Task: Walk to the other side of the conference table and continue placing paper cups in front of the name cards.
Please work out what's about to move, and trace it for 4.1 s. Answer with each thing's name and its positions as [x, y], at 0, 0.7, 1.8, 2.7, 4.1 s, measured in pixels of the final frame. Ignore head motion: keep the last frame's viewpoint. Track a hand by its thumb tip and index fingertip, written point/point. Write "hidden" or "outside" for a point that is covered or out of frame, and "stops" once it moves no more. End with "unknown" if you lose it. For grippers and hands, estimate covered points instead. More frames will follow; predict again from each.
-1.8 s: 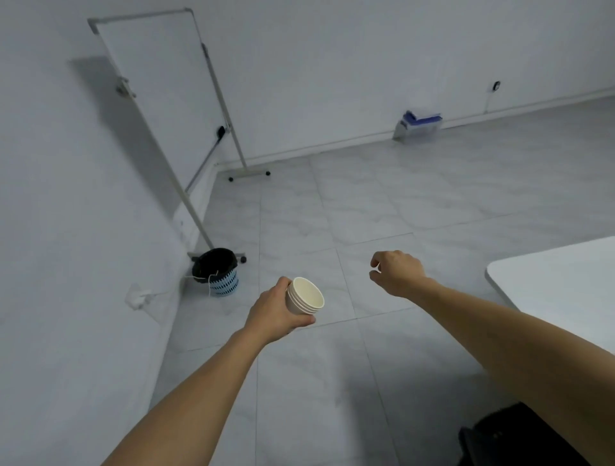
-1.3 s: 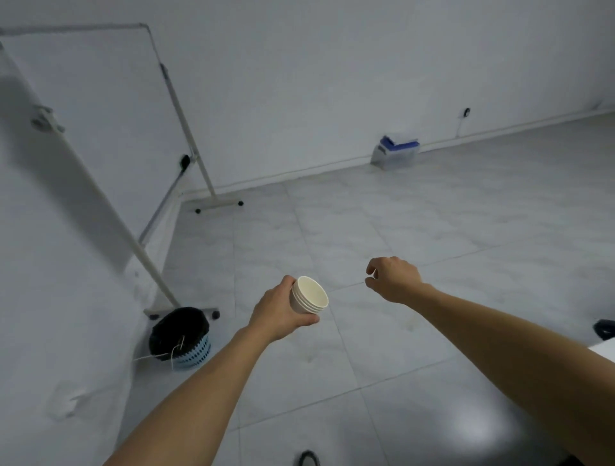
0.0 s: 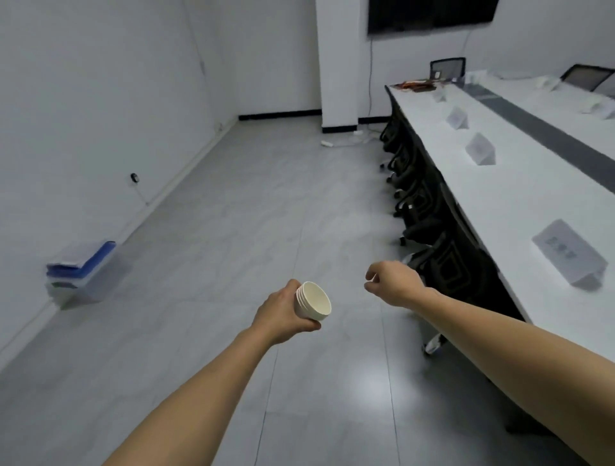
stack of white paper cups: [312, 302] [440, 196] [560, 180] [556, 203] [406, 124]
left hand: [323, 323]/[307, 291] [439, 210]/[438, 195] [551, 188]/[562, 178] [550, 209]/[553, 201] [404, 131]/[406, 123]
right hand: [368, 282]/[369, 278] [456, 195]/[461, 199] [574, 191]/[575, 191] outside [435, 129]/[435, 131]

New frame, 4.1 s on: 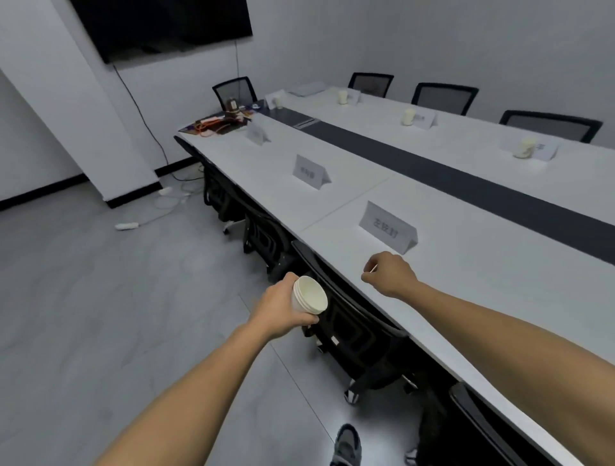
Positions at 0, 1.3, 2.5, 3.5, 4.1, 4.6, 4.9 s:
stack of white paper cups: [308, 296] [315, 175] [333, 189] [227, 146] [263, 131] [279, 135] [281, 142]
white paper cup: hidden hidden hidden hidden hidden [291, 145] [322, 143]
left hand: [319, 320]/[303, 288] [313, 185]/[318, 171] [328, 195]/[336, 185] [224, 152]/[229, 143] [258, 136]/[265, 129] [275, 140]/[283, 134] [276, 146]/[283, 142]
right hand: [365, 276]/[365, 276] [326, 179]/[329, 180] [405, 200]/[413, 202] [269, 141]/[272, 143] [271, 129]/[276, 135] [290, 136]/[291, 136] [322, 137]/[323, 138]

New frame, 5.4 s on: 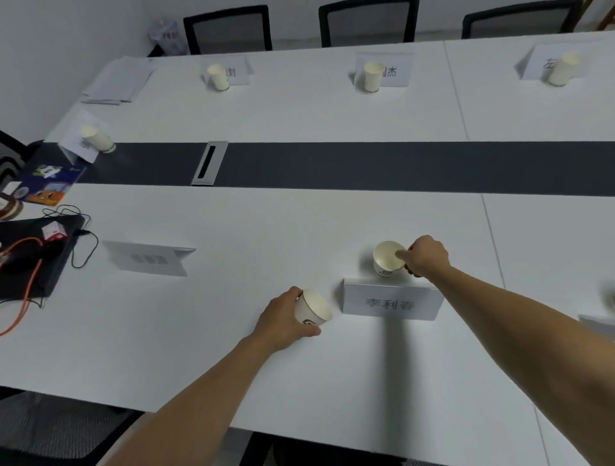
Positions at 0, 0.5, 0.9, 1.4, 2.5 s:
stack of white paper cups: [312, 308] [243, 335] [7, 439] outside [111, 210]
left hand: [323, 333]/[307, 302] [253, 362]/[240, 323] outside/[7, 422] outside [68, 266]/[78, 255]
right hand: [400, 255]/[411, 263] [330, 260]/[340, 253] [135, 341]/[151, 324] outside/[12, 340] [121, 212]/[125, 216]

